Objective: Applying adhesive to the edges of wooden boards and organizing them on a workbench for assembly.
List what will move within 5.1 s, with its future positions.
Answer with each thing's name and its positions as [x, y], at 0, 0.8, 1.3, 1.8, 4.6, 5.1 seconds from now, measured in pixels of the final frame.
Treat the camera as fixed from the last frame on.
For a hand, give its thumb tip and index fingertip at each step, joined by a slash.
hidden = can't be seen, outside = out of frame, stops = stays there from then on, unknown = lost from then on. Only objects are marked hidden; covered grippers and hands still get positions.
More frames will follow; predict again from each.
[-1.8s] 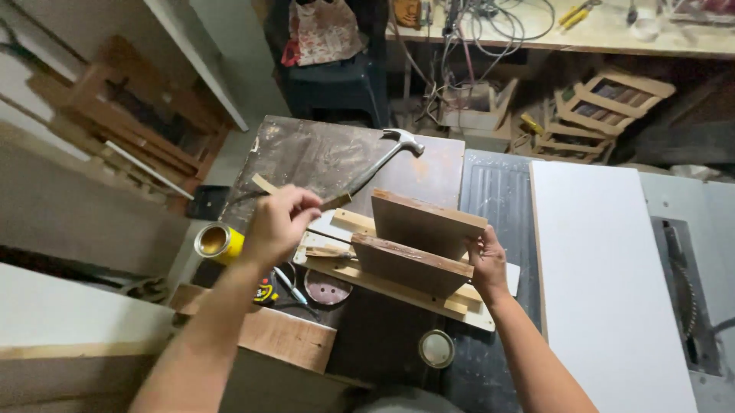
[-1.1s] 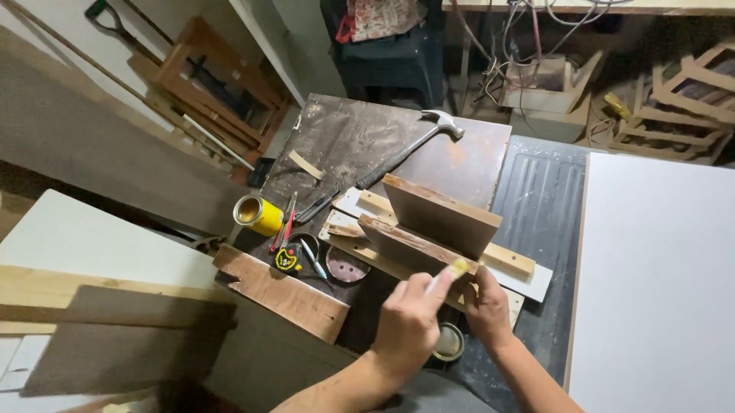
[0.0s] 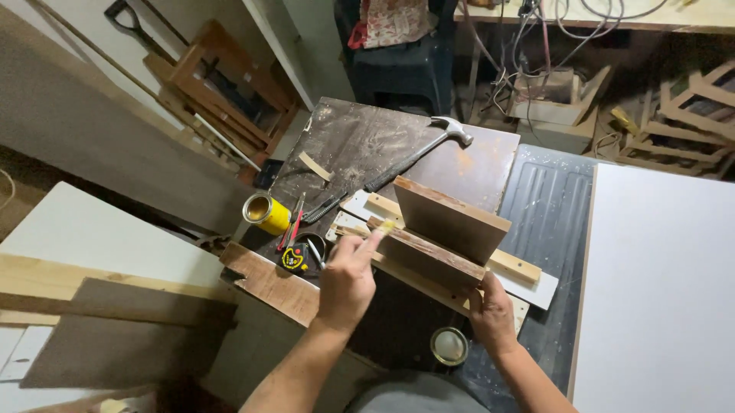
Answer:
flat glue spreader stick: [379, 233] [458, 275] [434, 263] [346, 230] [254, 208] [190, 168]
left hand: [365, 252]/[379, 229] [434, 296]/[459, 271] [421, 274]/[428, 255] [343, 236]/[333, 249] [250, 215]/[253, 214] [192, 177]/[193, 174]

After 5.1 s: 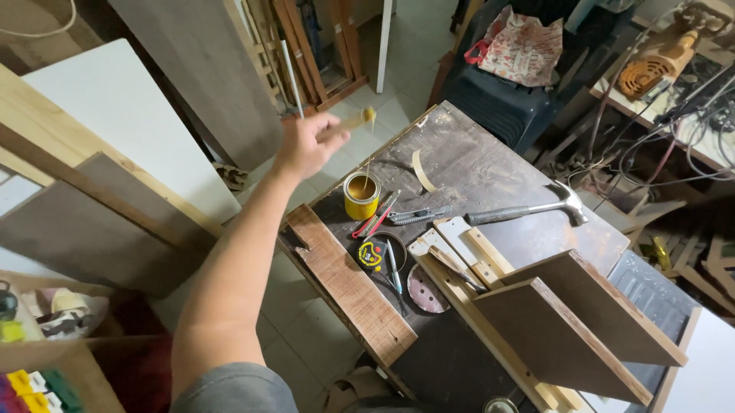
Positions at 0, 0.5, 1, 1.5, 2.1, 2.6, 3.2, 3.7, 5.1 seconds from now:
flat glue spreader stick: [348, 124] [388, 70] [614, 306] [623, 326] [668, 367] [631, 330] [637, 324] [674, 362] [637, 328]
left hand: [347, 135]/[344, 131] [381, 96]/[380, 122] [598, 310]/[593, 310] [614, 341]/[612, 335] [647, 378]/[663, 361] [619, 349]/[627, 334] [623, 345]/[633, 330] [653, 374]/[672, 359] [614, 315]/[620, 322]

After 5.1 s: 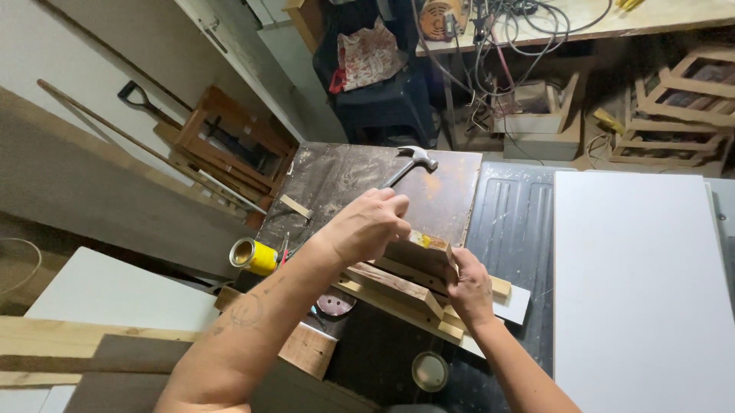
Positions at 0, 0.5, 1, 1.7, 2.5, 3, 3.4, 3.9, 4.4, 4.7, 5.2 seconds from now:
flat glue spreader stick: [418, 237] [354, 215] [372, 221] [421, 240] [348, 219] [347, 218] [366, 227] [389, 231] [360, 225] [432, 251] [374, 232]
left hand: [398, 238]/[397, 242] [340, 220]/[338, 225] [356, 226]/[353, 231] [405, 251]/[400, 256] [344, 233]/[341, 233] [338, 232]/[335, 229] [355, 239]/[350, 239] [378, 241]/[376, 241] [355, 239]/[352, 240] [416, 261]/[411, 261] [359, 241]/[354, 242]

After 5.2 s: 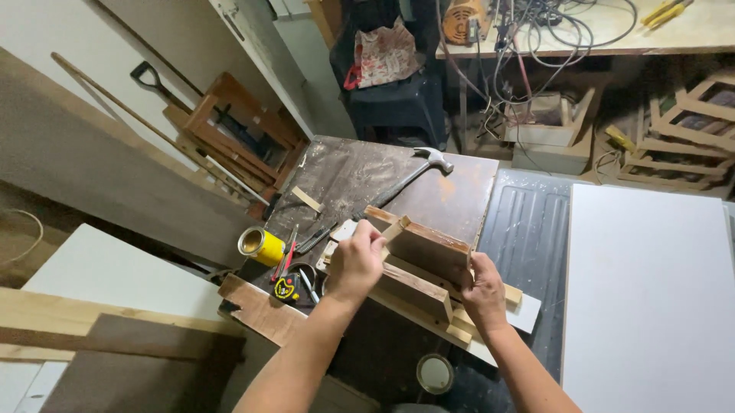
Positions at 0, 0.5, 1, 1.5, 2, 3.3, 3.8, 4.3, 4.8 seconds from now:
flat glue spreader stick: [393, 231] [362, 218] [428, 255] [405, 232] [413, 238] [350, 207] [351, 199] [360, 203] [337, 254]
left hand: [377, 239]/[372, 239] [358, 231]/[355, 232] [405, 263]/[412, 267] [400, 245]/[394, 246] [408, 255]/[401, 258] [342, 201]/[344, 203] [339, 194]/[343, 197] [344, 199]/[350, 206] [323, 254]/[324, 257]

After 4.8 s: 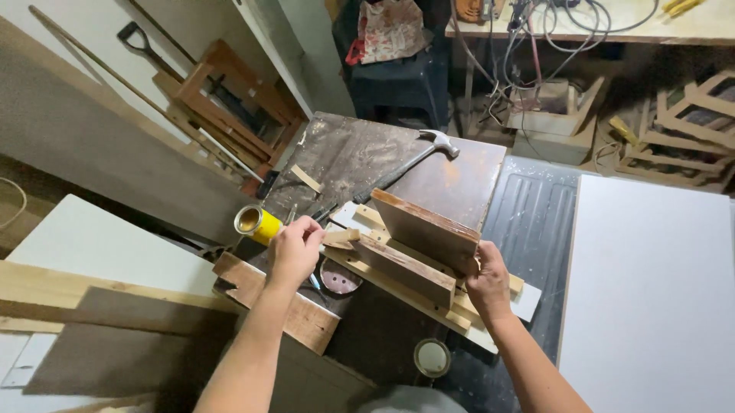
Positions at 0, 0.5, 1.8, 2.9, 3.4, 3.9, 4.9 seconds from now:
flat glue spreader stick: [340, 236] [410, 275] [426, 292] [285, 264] [283, 274] [260, 305] [243, 289]
left hand: [325, 236]/[326, 240] [392, 274]/[382, 280] [402, 309]/[433, 294] [279, 280]/[281, 269] [281, 287]/[282, 293] [261, 321]/[262, 328] [241, 303]/[243, 306]
right hand: [467, 254]/[465, 251] [444, 300]/[454, 286] [444, 295]/[449, 291] [508, 322]/[507, 313] [453, 372]/[458, 395] [446, 398]/outside [377, 369]/[384, 378]

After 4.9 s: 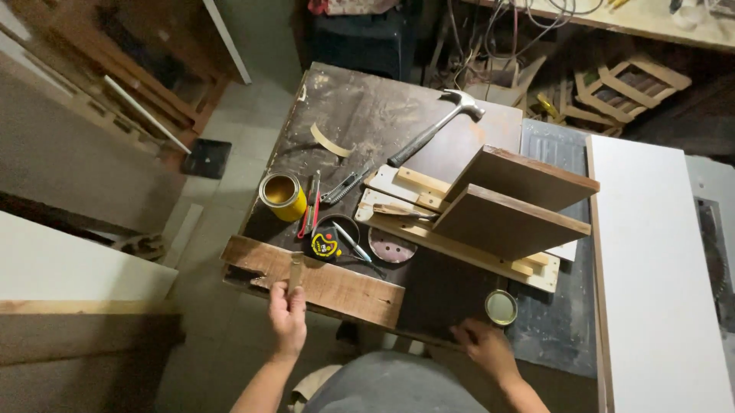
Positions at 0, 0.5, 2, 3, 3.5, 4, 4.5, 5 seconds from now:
flat glue spreader stick: [295, 275] [295, 273] [512, 366] [492, 371] [355, 264] [316, 217] [336, 220] [320, 261]
curled edge banding strip: [339, 218] [339, 218] [339, 218] [339, 218] [339, 218] [339, 218] [339, 218] [338, 280]
left hand: [299, 292]/[299, 295] [302, 283]/[298, 284] [515, 376]/[506, 386] [481, 380]/[484, 381] [366, 278]/[360, 281] [317, 237]/[324, 230] [318, 233]/[332, 224] [327, 275]/[324, 269]
right hand: [456, 333]/[463, 340] [438, 344]/[442, 352] outside unknown

